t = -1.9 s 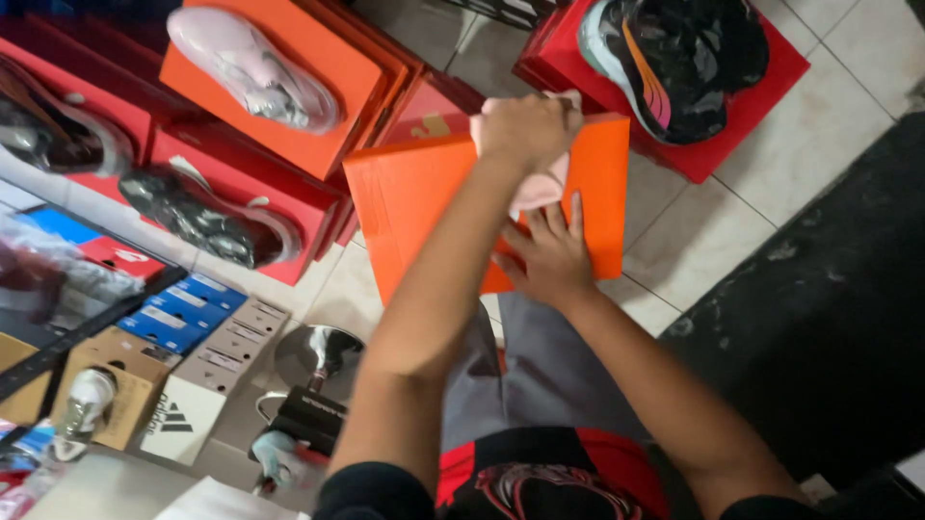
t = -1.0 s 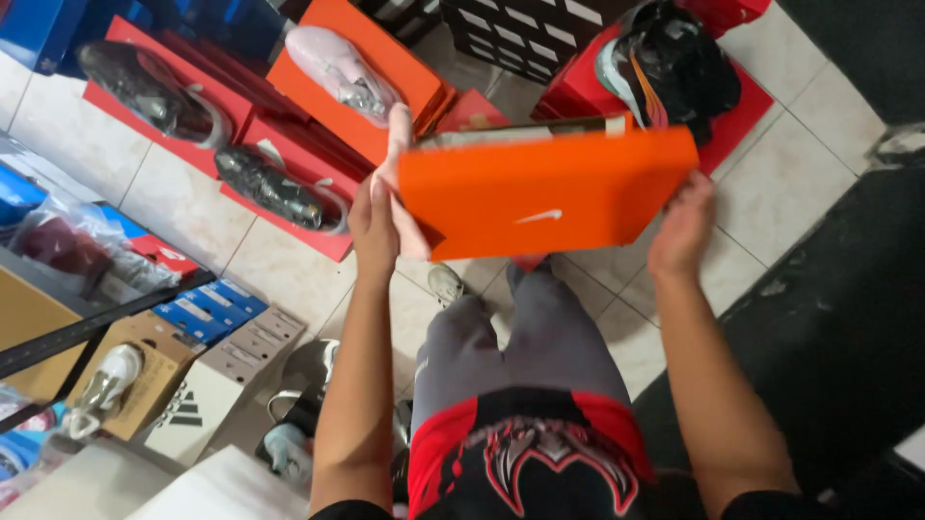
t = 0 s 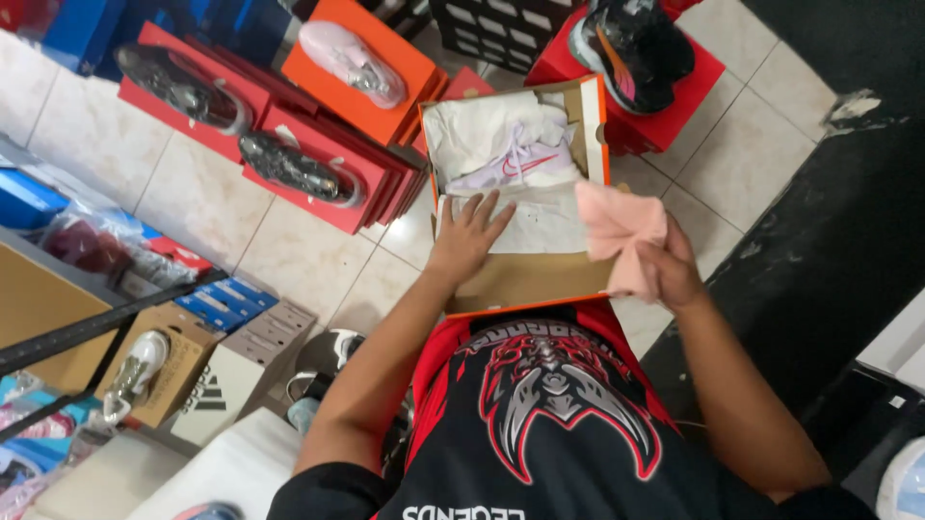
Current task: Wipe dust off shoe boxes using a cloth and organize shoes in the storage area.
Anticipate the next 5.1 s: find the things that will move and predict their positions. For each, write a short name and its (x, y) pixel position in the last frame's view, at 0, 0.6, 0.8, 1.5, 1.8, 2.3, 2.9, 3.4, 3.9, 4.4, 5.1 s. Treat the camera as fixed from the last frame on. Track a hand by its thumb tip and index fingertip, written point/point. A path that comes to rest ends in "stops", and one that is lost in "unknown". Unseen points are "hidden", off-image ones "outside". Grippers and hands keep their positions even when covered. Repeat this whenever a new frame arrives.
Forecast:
pink cloth: (622, 231) (582, 230) (498, 231) (522, 242) (502, 230) (483, 228) (476, 248) (467, 260) (465, 249) (459, 251) (489, 254)
left hand: (493, 244)/(512, 207) (442, 211)/(401, 201) (430, 230)/(429, 220) (433, 236)/(429, 218) (443, 237)/(438, 217) (439, 236)/(435, 218) (436, 235)/(433, 217) (430, 237)/(429, 221) (431, 235)/(428, 218) stops
right hand: (631, 241)/(634, 205) (567, 250)/(554, 201) (482, 248)/(466, 220) (516, 237)/(508, 225) (484, 253)/(476, 219) (463, 262)/(448, 213) (476, 267)/(455, 245) (475, 297)/(447, 267) (469, 288)/(446, 262) (464, 288)/(448, 260) (504, 283)/(482, 263)

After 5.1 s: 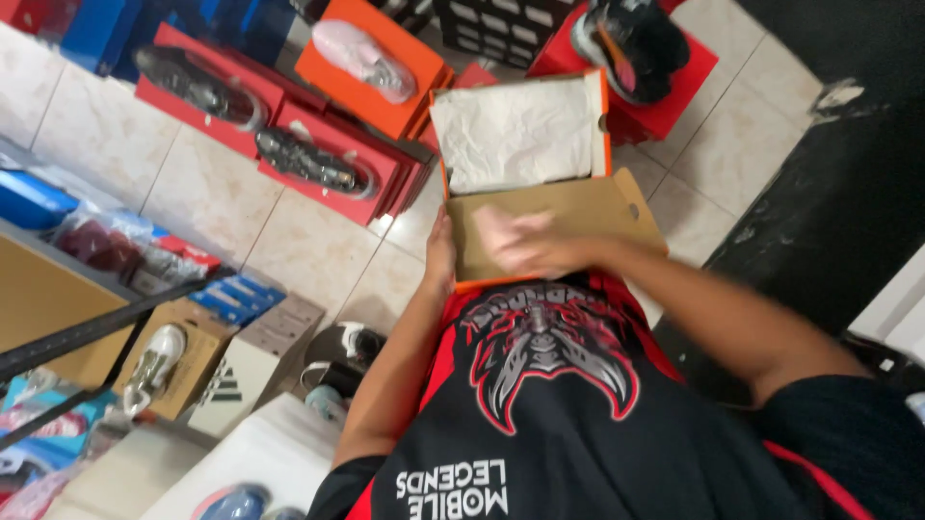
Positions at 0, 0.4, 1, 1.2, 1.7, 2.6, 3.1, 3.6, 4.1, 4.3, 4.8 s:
orange Nike shoe box: (532, 181) (534, 178) (537, 117) (559, 80) (524, 124) (482, 448) (526, 467) outside outside outside outside
pink cloth: (509, 237) (469, 238) (728, 84) (656, 96) (622, 154) (565, 311) (561, 352) (562, 413) (559, 438) (562, 439) (554, 439)
left hand: (447, 216)/(444, 202) (452, 213)/(447, 200) (448, 147)/(440, 163) (451, 157)/(441, 174) (428, 208)/(427, 225) (501, 430)/(513, 414) (594, 434)/(593, 418) (622, 494)/(621, 475) (614, 511)/(617, 491) (611, 514)/(615, 493) (607, 515)/(610, 494)
right hand: (524, 264)/(502, 246) (473, 275)/(455, 257) (729, 97)/(670, 121) (622, 86)/(647, 97) (610, 144)/(596, 127) (555, 311)/(504, 305) (553, 348)/(513, 363) (557, 411)/(528, 421) (557, 438)/(528, 442) (559, 438)/(529, 439) (552, 441)/(524, 441)

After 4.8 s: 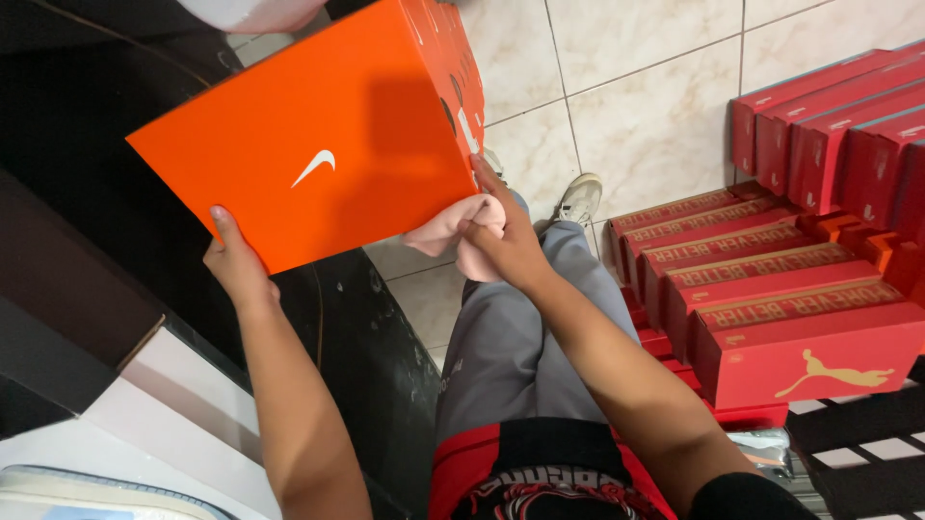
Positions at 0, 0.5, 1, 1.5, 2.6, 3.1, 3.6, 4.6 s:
orange Nike shoe box: (311, 144) (320, 129) (330, 129) (335, 124) (543, 369) (543, 369) hidden hidden
pink cloth: (462, 231) (466, 230) (479, 233) (478, 233) (783, 318) outside outside outside
left hand: (214, 201)/(241, 204) (216, 202)/(241, 204) (213, 217)/(230, 202) (202, 225)/(228, 203) (666, 347)/(684, 327) outside outside outside
right hand: (460, 224)/(472, 162) (463, 225)/(476, 158) (474, 235)/(480, 155) (468, 236)/(474, 158) (794, 354)/(774, 317) outside outside/(910, 422) outside

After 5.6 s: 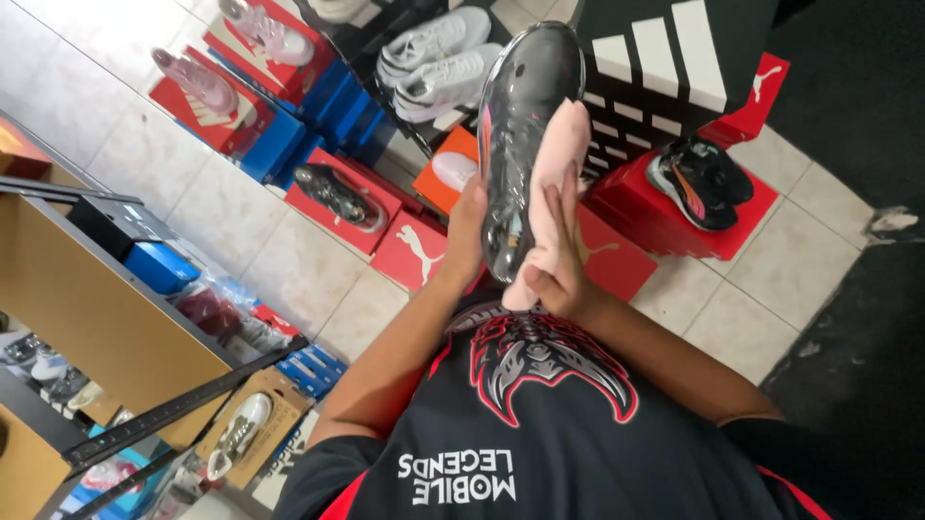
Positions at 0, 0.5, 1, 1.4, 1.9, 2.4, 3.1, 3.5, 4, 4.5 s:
pink cloth: (554, 195) (571, 135) (502, 171) (456, 135) (412, 127) (383, 193) (434, 203) (415, 189) (332, 142) (456, 220)
plastic-wrapped black sneaker with orange stripe: (523, 144) (502, 133) (458, 179) (445, 202) (431, 219) (409, 129) (305, 175) (382, 184) (399, 234) (410, 220)
left hand: (483, 187)/(501, 161) (477, 188)/(458, 153) (419, 209)/(420, 167) (410, 223)/(413, 165) (402, 246)/(389, 180) (399, 240)/(389, 186) (304, 229)/(290, 193) (342, 219)/(339, 179) (380, 235)/(352, 184) (381, 225)/(380, 208)
right hand: (536, 264)/(561, 164) (552, 155)/(524, 147) (496, 231)/(485, 169) (458, 227)/(446, 135) (419, 189)/(425, 98) (407, 275)/(398, 187) (438, 275)/(439, 222) (423, 216)/(385, 173) (361, 196)/(339, 122) (449, 222)/(440, 227)

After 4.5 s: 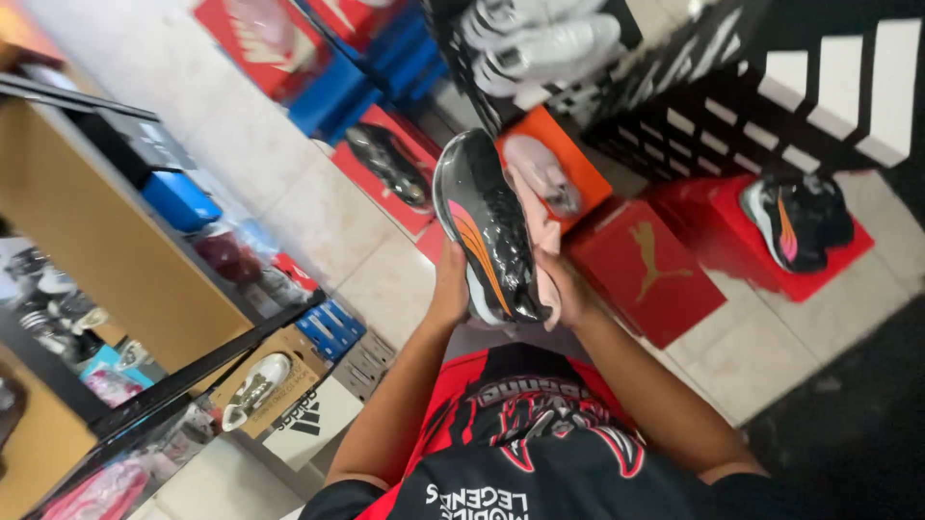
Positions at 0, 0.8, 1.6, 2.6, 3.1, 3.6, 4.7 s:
pink cloth: (541, 238) (608, 196) (542, 297) (535, 326) (529, 325) (690, 351) (692, 261)
plastic-wrapped black sneaker with orange stripe: (487, 228) (516, 190) (527, 184) stops
red Puma shoe box with white logo: (437, 243) (437, 243) (479, 246) (498, 275) (494, 278) (658, 298) (673, 271)
left hand: (460, 236)/(456, 210) (503, 190)/(495, 195) (463, 258)/(441, 226) (466, 263)/(448, 244) (475, 257)/(459, 242) (616, 256)/(610, 240) (632, 226)/(631, 208)
right hand: (534, 242)/(518, 241) (603, 200)/(608, 197) (546, 295)/(541, 299) (541, 307)/(540, 312) (535, 316)/(535, 313) (703, 345)/(692, 344) (673, 255)/(703, 244)

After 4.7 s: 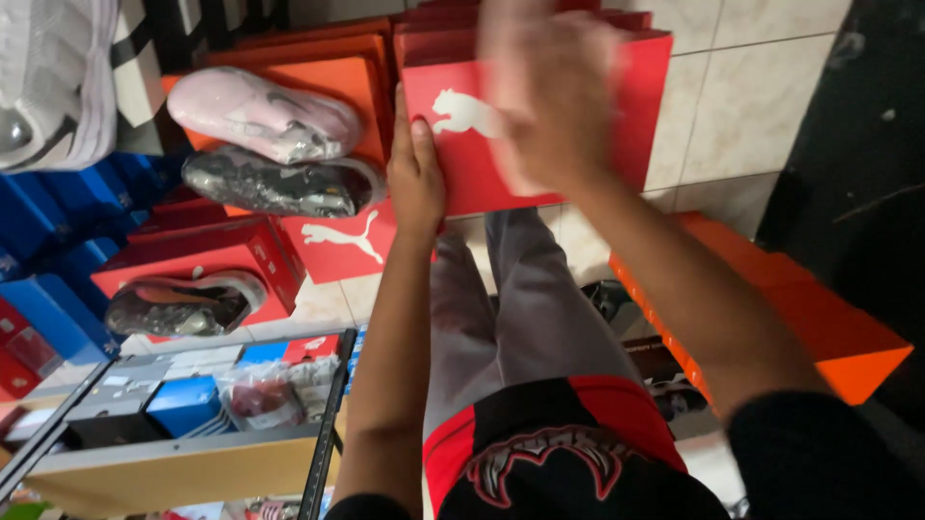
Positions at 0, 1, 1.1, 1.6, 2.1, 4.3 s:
pink cloth: (538, 87) (607, 52) (508, 75) (605, 48) (589, 57) (622, 72)
right hand: (505, 112)/(530, 41) (575, 81)/(569, 41) (480, 106)/(466, 48) (585, 87)/(544, 23) (572, 92)/(536, 31) (567, 127)/(628, 71)

